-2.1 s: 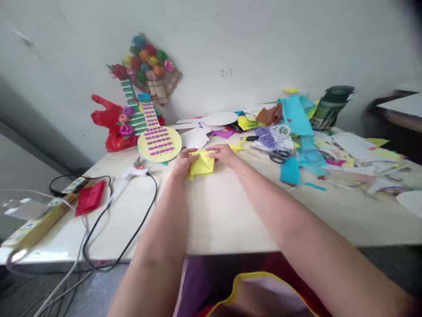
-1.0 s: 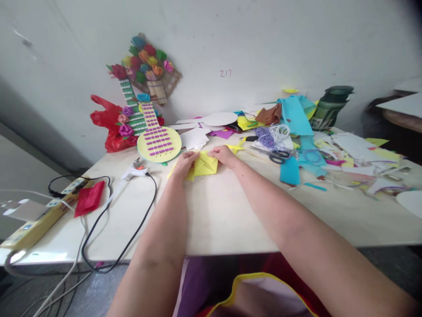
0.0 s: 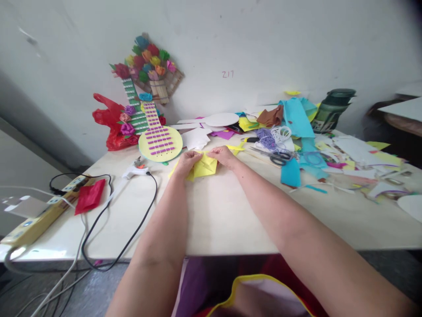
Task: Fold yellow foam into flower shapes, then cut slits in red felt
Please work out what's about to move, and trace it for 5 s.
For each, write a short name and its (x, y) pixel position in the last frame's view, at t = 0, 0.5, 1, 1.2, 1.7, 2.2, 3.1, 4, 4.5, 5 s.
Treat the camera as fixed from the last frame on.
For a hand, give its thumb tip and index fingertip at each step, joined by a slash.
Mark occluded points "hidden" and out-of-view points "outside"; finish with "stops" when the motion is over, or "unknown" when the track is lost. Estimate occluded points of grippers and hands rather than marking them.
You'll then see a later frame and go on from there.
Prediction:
left hand: (203, 155)/(199, 158) (202, 154)/(198, 157) (206, 156)/(202, 158) (205, 154)/(201, 158) (201, 151)/(199, 158) (202, 156)/(200, 157) (200, 157)/(203, 153) (197, 155)/(200, 153) (200, 158)/(201, 151) (201, 157)/(201, 148)

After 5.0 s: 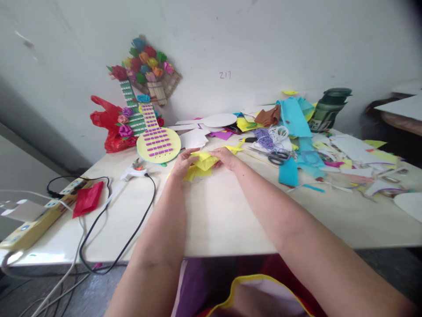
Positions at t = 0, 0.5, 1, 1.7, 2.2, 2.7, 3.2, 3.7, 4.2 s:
yellow foam sheet piece: (204, 160) (203, 159) (204, 161) (206, 162) (205, 162) (204, 157) (204, 153) (203, 148) (203, 153)
left hand: (199, 158)/(200, 149) (193, 152)/(195, 148) (199, 154)/(198, 158) (201, 160)/(200, 160) (201, 160)/(201, 160) (198, 154)/(198, 157) (200, 154)/(198, 156) (202, 153)/(199, 155) (205, 157)/(203, 159)
right hand: (207, 152)/(208, 158) (207, 154)/(208, 155) (207, 155)/(207, 157) (211, 145)/(207, 155) (206, 154)/(210, 159) (210, 143)/(208, 152) (209, 150)/(210, 152) (208, 146)/(209, 150) (206, 149)/(208, 153)

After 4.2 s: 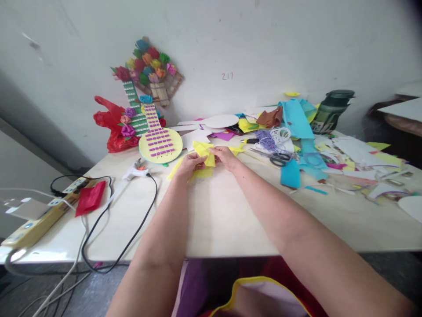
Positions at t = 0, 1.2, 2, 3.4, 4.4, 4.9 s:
left hand: (207, 158)/(205, 160) (202, 157)/(199, 157) (204, 160)/(201, 162) (205, 163)/(206, 158) (200, 161)/(200, 157) (199, 156)/(201, 157)
right hand: (207, 150)/(210, 154) (207, 158)/(211, 159) (209, 160)/(209, 159) (209, 158)/(205, 156) (210, 158)/(205, 155) (207, 159)/(205, 156)

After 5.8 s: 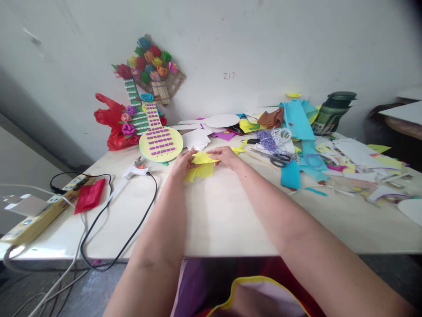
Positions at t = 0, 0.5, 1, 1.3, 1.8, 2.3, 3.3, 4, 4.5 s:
left hand: (195, 150)/(197, 152) (203, 158)/(200, 160) (204, 158)/(200, 160) (206, 160)/(202, 161) (207, 161)/(204, 161) (205, 158)/(202, 158) (207, 160)/(205, 159) (205, 158)/(203, 158) (204, 159)/(201, 157)
right hand: (208, 157)/(205, 153) (212, 145)/(209, 153) (208, 153)/(213, 157) (206, 158)/(210, 160) stops

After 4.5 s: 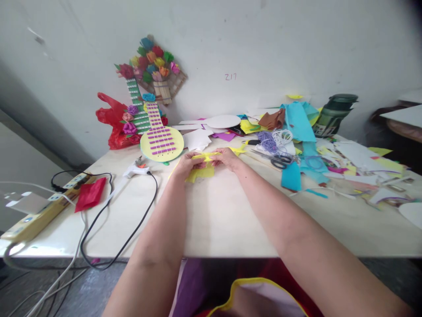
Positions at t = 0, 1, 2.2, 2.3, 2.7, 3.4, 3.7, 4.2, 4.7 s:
left hand: (205, 159)/(202, 158) (200, 158)/(201, 153) (201, 156)/(203, 153) (201, 157)/(202, 151) (202, 158)/(201, 153) (207, 159)/(206, 156) (204, 158)/(204, 158) (202, 152)/(202, 154) (201, 150)/(197, 156)
right hand: (209, 158)/(210, 156) (211, 157)/(208, 153) (213, 156)/(210, 154) (214, 157)/(210, 154) (218, 147)/(217, 155) (208, 156)/(213, 163) (209, 157)/(215, 162) (209, 154)/(215, 159) (205, 157)/(209, 161)

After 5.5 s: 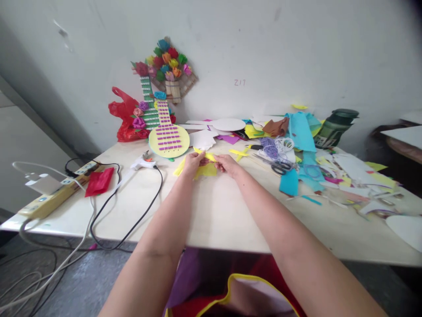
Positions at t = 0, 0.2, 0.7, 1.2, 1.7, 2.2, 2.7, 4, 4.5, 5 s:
left hand: (207, 152)/(206, 157) (208, 151)/(207, 157) (203, 151)/(202, 156) (213, 151)/(208, 158) (206, 151)/(204, 156) (203, 149)/(203, 154) (202, 145)/(203, 151) (201, 145)/(201, 149) (211, 148)/(209, 153) (211, 151)/(210, 154)

